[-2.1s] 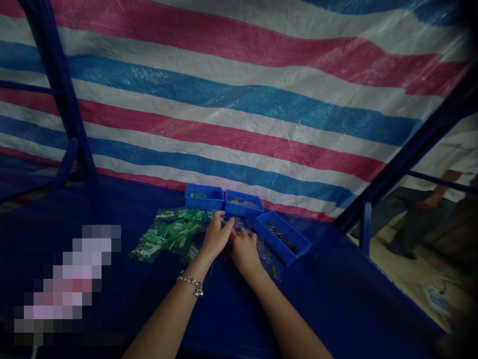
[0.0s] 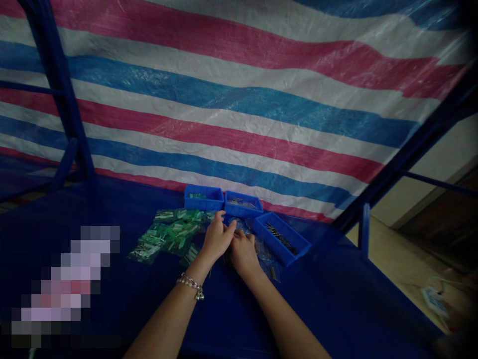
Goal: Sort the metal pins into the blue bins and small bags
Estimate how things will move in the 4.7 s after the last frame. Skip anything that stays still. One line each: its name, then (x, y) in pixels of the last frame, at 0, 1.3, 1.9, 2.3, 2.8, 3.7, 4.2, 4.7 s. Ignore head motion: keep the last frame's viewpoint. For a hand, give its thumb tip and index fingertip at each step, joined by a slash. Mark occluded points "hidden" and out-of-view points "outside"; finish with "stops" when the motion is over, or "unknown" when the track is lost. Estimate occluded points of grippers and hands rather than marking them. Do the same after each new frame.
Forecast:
left hand: (233, 222)/(227, 213) (234, 223)/(228, 213) (234, 223)/(227, 213) (234, 223)/(227, 214) (234, 223)/(226, 213) (237, 223)/(227, 209) (216, 215)/(203, 202) (143, 215)/(114, 210)
right hand: (231, 242)/(220, 225) (229, 242)/(221, 224) (229, 243)/(220, 224) (229, 242)/(219, 226) (224, 244)/(210, 226) (222, 242)/(213, 226) (226, 244)/(221, 222) (228, 243)/(223, 222)

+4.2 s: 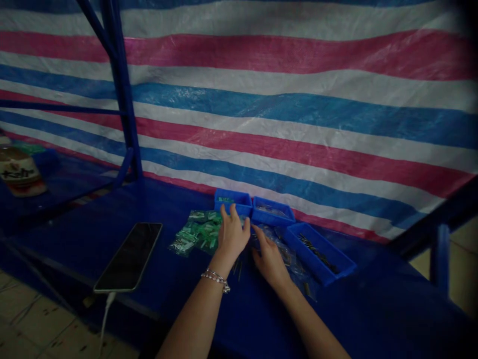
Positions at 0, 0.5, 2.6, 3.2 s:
left hand: (245, 218)/(233, 204) (181, 212)/(159, 205) (201, 219)/(203, 221) (187, 223)/(191, 230)
right hand: (255, 248)/(250, 225) (257, 247)/(252, 225) (356, 318)/(355, 338) outside

